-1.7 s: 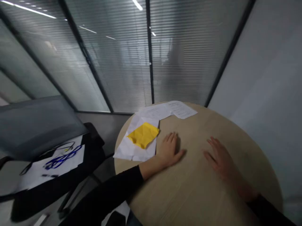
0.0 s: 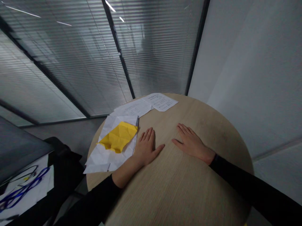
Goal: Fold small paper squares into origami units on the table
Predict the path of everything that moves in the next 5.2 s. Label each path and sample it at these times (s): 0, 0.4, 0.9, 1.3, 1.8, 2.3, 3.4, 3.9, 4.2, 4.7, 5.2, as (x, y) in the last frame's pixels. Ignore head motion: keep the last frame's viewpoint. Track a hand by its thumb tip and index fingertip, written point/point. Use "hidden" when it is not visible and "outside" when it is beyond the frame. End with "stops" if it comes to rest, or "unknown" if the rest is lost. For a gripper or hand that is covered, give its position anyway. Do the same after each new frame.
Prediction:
yellow paper square: (118, 137) (118, 137) (123, 133) (128, 131) (166, 131) (165, 133) (167, 135) (165, 131) (170, 130) (168, 140) (167, 135)
left hand: (164, 146)/(155, 130) (164, 146)/(156, 131) (132, 141)/(126, 129) (129, 140)/(131, 137) (171, 144)/(171, 135) (161, 138)/(163, 134) (163, 141)/(165, 135) (160, 137)/(162, 139) (161, 134)/(161, 135) (161, 139)/(165, 137) (169, 154)/(167, 134)
right hand: (172, 140)/(175, 126) (172, 138)/(174, 126) (174, 135)/(174, 126) (175, 134)/(173, 126) (176, 130)/(172, 123) (173, 137)/(168, 129) (175, 139)/(168, 130) (174, 141)/(168, 135) (176, 129)/(173, 130) (174, 132)/(170, 130) (171, 149)/(166, 132)

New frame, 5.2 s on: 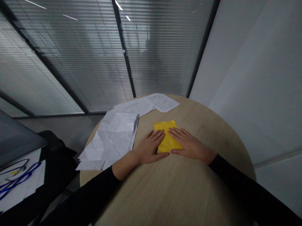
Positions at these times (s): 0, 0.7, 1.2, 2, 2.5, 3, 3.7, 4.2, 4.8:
left hand: (169, 156)/(167, 135) (165, 142)/(162, 138) (159, 134)/(158, 132) (166, 149)/(165, 137) (164, 141)/(163, 137) (158, 134)/(158, 139) (165, 144)/(169, 140) (163, 144)/(169, 140) (160, 140)/(160, 129)
right hand: (170, 152)/(166, 133) (178, 142)/(170, 138) (175, 135)/(173, 123) (171, 143)/(168, 132) (175, 136)/(171, 136) (177, 132)/(177, 132) (175, 136)/(173, 129) (176, 136)/(170, 134) (174, 141)/(167, 138)

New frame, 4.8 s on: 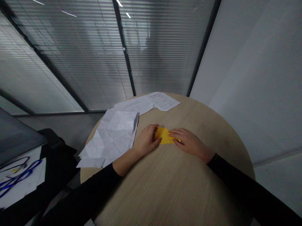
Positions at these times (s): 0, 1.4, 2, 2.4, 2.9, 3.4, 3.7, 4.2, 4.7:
left hand: (160, 138)/(160, 127) (161, 140)/(161, 137) (159, 139)/(163, 138) (159, 137)/(161, 129) (160, 140)/(161, 138) (160, 138)/(161, 136) (159, 137)/(158, 137) (161, 139)/(163, 138) (162, 141)/(166, 138)
right hand: (174, 139)/(166, 137) (172, 139)/(172, 136) (176, 139)/(174, 139) (174, 137)/(172, 127) (174, 140)/(173, 139) (175, 140)/(172, 136) (175, 139)/(172, 138) (175, 138)/(171, 135) (177, 133)/(173, 131)

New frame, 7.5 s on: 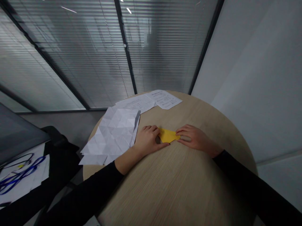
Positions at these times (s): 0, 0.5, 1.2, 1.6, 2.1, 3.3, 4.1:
yellow paper square: (168, 136) (168, 136) (168, 137) (169, 140) (170, 141) (173, 139) (172, 140)
left hand: (170, 146)/(159, 137) (168, 141)/(160, 137) (159, 135)/(161, 129) (161, 136)/(160, 137) (161, 140)/(162, 135) (168, 146)/(172, 138) (169, 147)/(170, 142)
right hand: (177, 141)/(173, 138) (177, 137)/(174, 138) (177, 135)/(173, 131) (177, 138)/(177, 139) (176, 139)/(173, 136) (177, 136)/(175, 137) (175, 143)/(173, 143)

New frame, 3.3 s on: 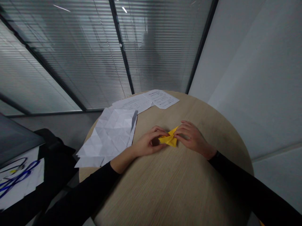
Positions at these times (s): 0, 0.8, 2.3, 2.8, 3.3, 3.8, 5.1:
yellow paper square: (170, 139) (170, 140) (166, 141) (166, 141) (166, 141) (166, 143) (167, 140)
left hand: (166, 146)/(169, 137) (167, 146)/(168, 141) (164, 137)/(160, 140) (165, 137)/(162, 141) (167, 139)/(163, 140) (168, 139)/(167, 133) (162, 138)/(162, 138)
right hand: (174, 136)/(173, 137) (172, 142)/(171, 143) (170, 140)/(171, 142) (169, 139)/(169, 140) (169, 140)/(169, 140) (170, 138)/(169, 136) (172, 137)/(172, 139)

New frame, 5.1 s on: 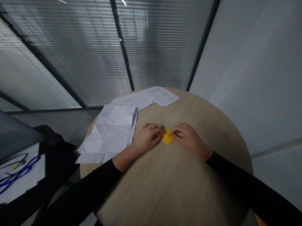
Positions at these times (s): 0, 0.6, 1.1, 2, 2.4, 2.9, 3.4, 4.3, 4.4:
left hand: (162, 135)/(162, 135) (164, 138)/(163, 132) (166, 142)/(165, 130) (165, 143)/(166, 131) (165, 143)/(167, 132) (165, 140)/(167, 130) (163, 136)/(166, 132) (165, 139)/(165, 139) (166, 139)/(165, 139)
right hand: (172, 134)/(173, 136) (171, 137)/(169, 132) (170, 138)/(166, 130) (170, 139)/(165, 130) (170, 139)/(165, 131) (170, 138)/(166, 129) (168, 139)/(169, 136) (170, 139)/(171, 139) (170, 138)/(171, 140)

